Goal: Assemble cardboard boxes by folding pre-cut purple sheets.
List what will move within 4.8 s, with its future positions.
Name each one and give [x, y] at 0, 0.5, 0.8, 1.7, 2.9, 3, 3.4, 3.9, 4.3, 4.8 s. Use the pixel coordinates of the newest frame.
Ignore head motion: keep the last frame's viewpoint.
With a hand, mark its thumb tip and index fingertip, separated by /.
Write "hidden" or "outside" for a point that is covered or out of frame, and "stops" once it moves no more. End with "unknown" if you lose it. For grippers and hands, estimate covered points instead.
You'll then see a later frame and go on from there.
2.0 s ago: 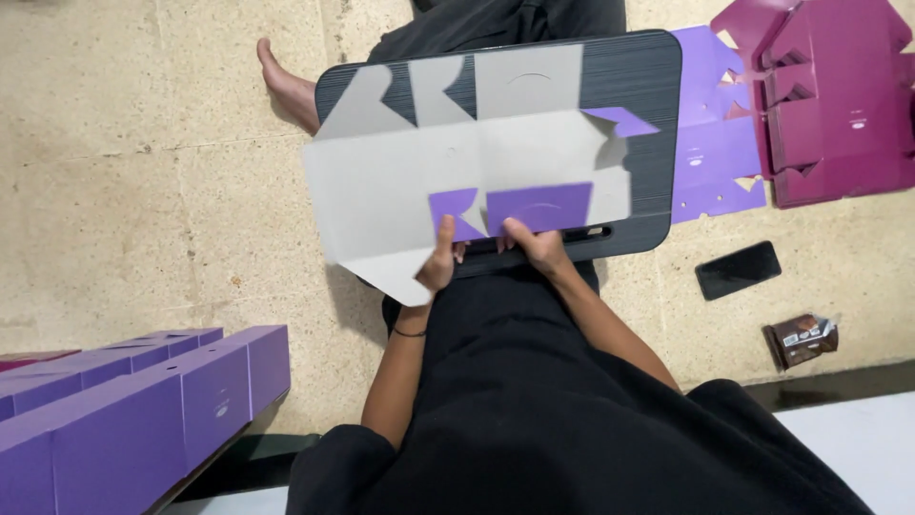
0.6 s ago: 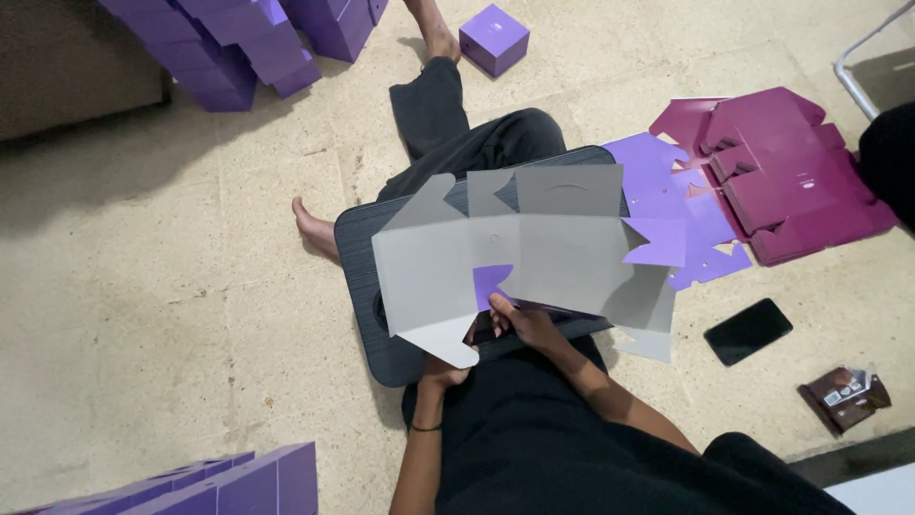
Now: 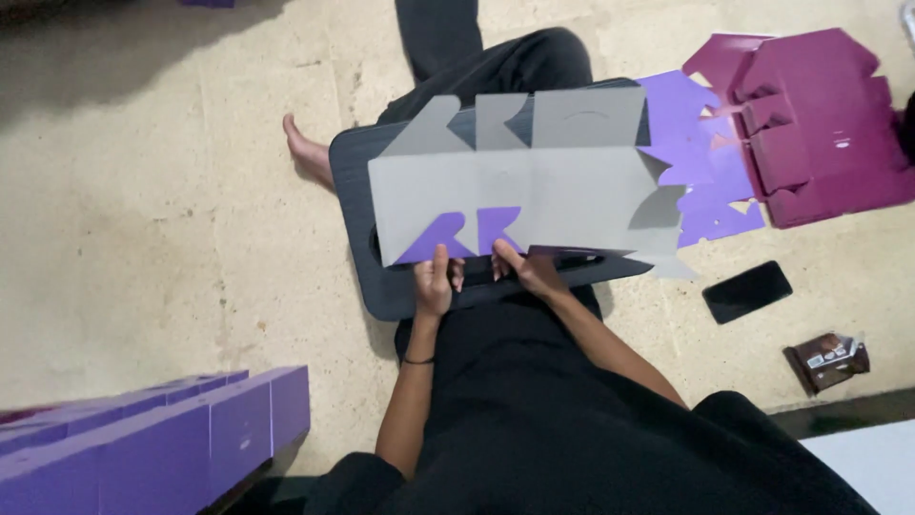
purple and grey die-cut box sheet: [528, 197] [540, 201] [550, 202] [572, 194] [412, 179] [410, 177] [426, 181] [430, 177] [441, 174] [442, 168]
left hand: [441, 248]/[464, 270] [450, 249]/[472, 269] [459, 251]/[475, 274] [470, 253]/[470, 272] [483, 262]/[463, 251] [476, 263]/[471, 262] [474, 250]/[473, 276] [476, 253]/[477, 275] stops
right hand: [479, 245]/[489, 266] [487, 251]/[499, 279] [476, 250]/[488, 272] [471, 266]/[492, 262] [491, 245]/[494, 262] [495, 242]/[495, 257] [484, 252]/[493, 270] [529, 232]/[502, 251] [539, 218]/[525, 231] [548, 218]/[519, 238]

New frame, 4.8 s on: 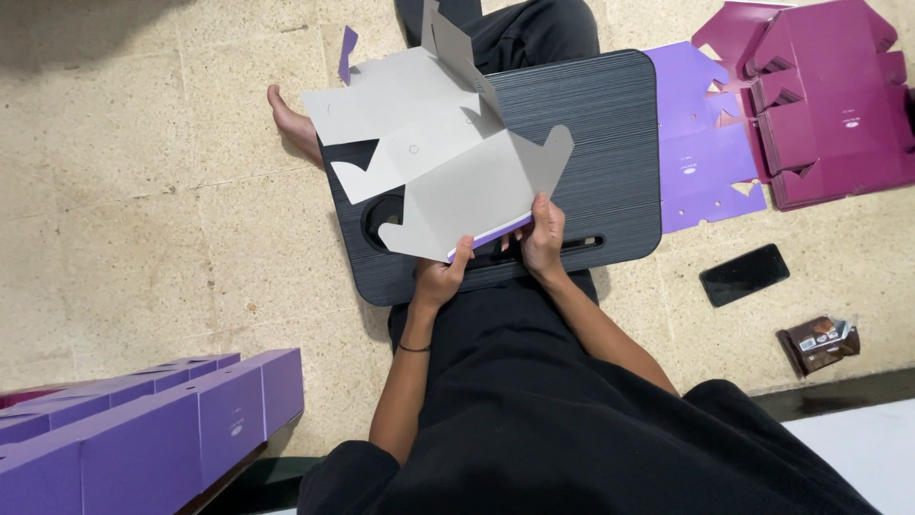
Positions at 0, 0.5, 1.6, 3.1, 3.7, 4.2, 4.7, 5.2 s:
right hand: [543, 198]/[513, 219] [541, 198]/[511, 218] [541, 198]/[512, 221] [538, 197]/[509, 219] [538, 195]/[510, 217] [539, 195]/[510, 219] [535, 193]/[509, 224] [523, 197]/[511, 227]

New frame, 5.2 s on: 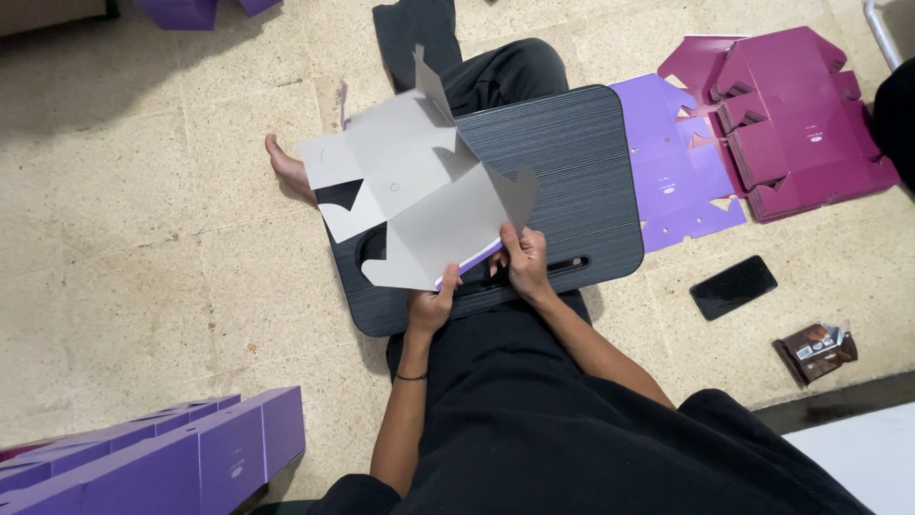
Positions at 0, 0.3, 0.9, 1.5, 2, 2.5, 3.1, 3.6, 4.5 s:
purple and grey die-cut box sheet: [415, 179] [401, 190] [391, 198] [391, 198] [390, 197] [385, 198] [398, 187] [420, 169] [398, 247]
left hand: [455, 264]/[459, 286] [474, 271]/[447, 258] [478, 272]/[468, 277] [478, 270]/[465, 272] [483, 272]/[465, 270] [480, 272]/[463, 271] [435, 262]/[458, 283] [411, 274]/[437, 265] [480, 278]/[457, 293]
right hand: [506, 225]/[497, 254] [495, 231]/[497, 267] [489, 245]/[491, 275] [491, 244]/[492, 274] [488, 242]/[493, 276] [485, 238]/[491, 274] [480, 241]/[490, 274] [502, 232]/[511, 253] [497, 238]/[499, 251]

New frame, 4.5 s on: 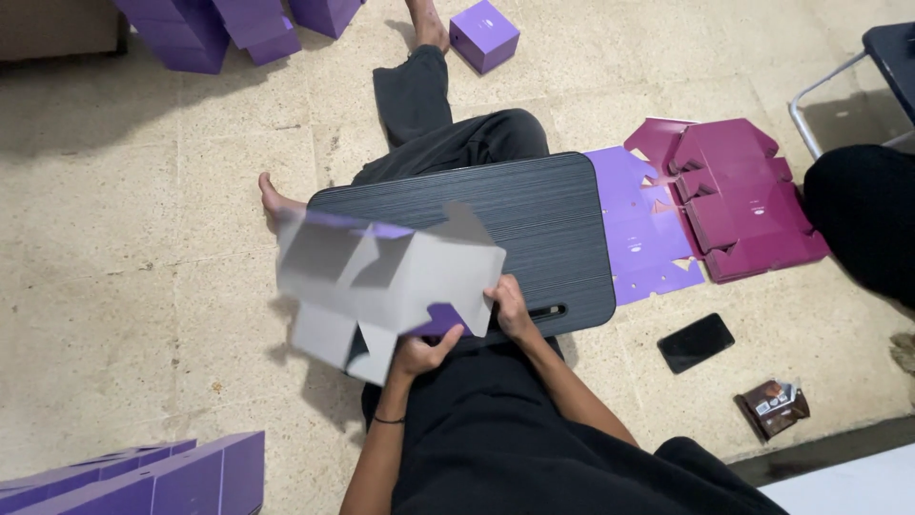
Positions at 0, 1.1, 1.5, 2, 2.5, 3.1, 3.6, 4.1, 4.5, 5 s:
purple and grey die-cut box sheet: [386, 286] [383, 309] stops
left hand: [465, 319]/[442, 333] [476, 313]/[447, 318] stops

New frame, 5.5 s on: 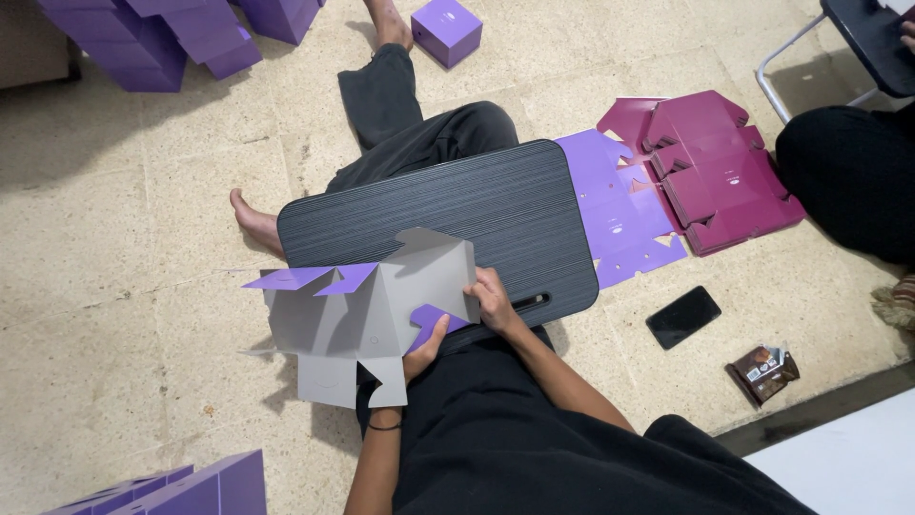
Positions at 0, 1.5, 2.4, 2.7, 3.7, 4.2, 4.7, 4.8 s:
purple and grey die-cut box sheet: [365, 313] [352, 306] [369, 295] [375, 293] [396, 279] [411, 268] stops
left hand: [456, 306]/[428, 313] [415, 312]/[432, 321] [429, 295]/[440, 312] [407, 307]/[426, 323] [427, 329]/[424, 327] [401, 303]/[425, 327] [406, 300]/[433, 324] [412, 300]/[434, 325]
right hand: [464, 287]/[455, 292] [444, 291]/[455, 320] [449, 291]/[453, 314] [454, 284]/[455, 311] [447, 291]/[449, 304] [450, 298]/[459, 314] [438, 302]/[452, 320] [423, 310]/[443, 320]

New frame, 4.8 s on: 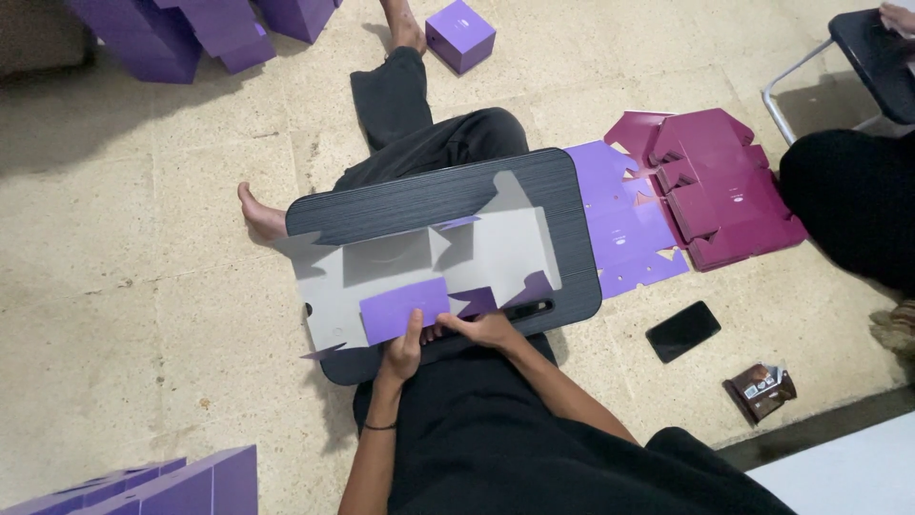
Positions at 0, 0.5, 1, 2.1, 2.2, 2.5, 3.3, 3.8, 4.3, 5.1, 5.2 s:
purple and grey die-cut box sheet: [423, 272] [442, 266] [460, 262] [504, 277] [505, 279] [509, 274] [485, 233] [482, 230] [404, 219] [358, 277] [359, 289]
left hand: [417, 302]/[437, 328] [410, 308]/[435, 329] [406, 305]/[431, 326] [421, 306]/[430, 338] [425, 306]/[432, 339] [420, 305]/[432, 332] [350, 312]/[411, 319] [371, 295]/[391, 293] [403, 309]/[417, 328] [452, 310]/[433, 300] [444, 305]/[436, 311]
right hand: [427, 313]/[447, 324] [448, 309]/[459, 330] [440, 311]/[460, 309] [424, 313]/[441, 312] [421, 308]/[433, 316] [427, 311]/[443, 311] [453, 332]/[460, 321] [467, 332]/[459, 309] [475, 290]/[477, 291] [456, 276]/[459, 292] [443, 291]/[450, 298]

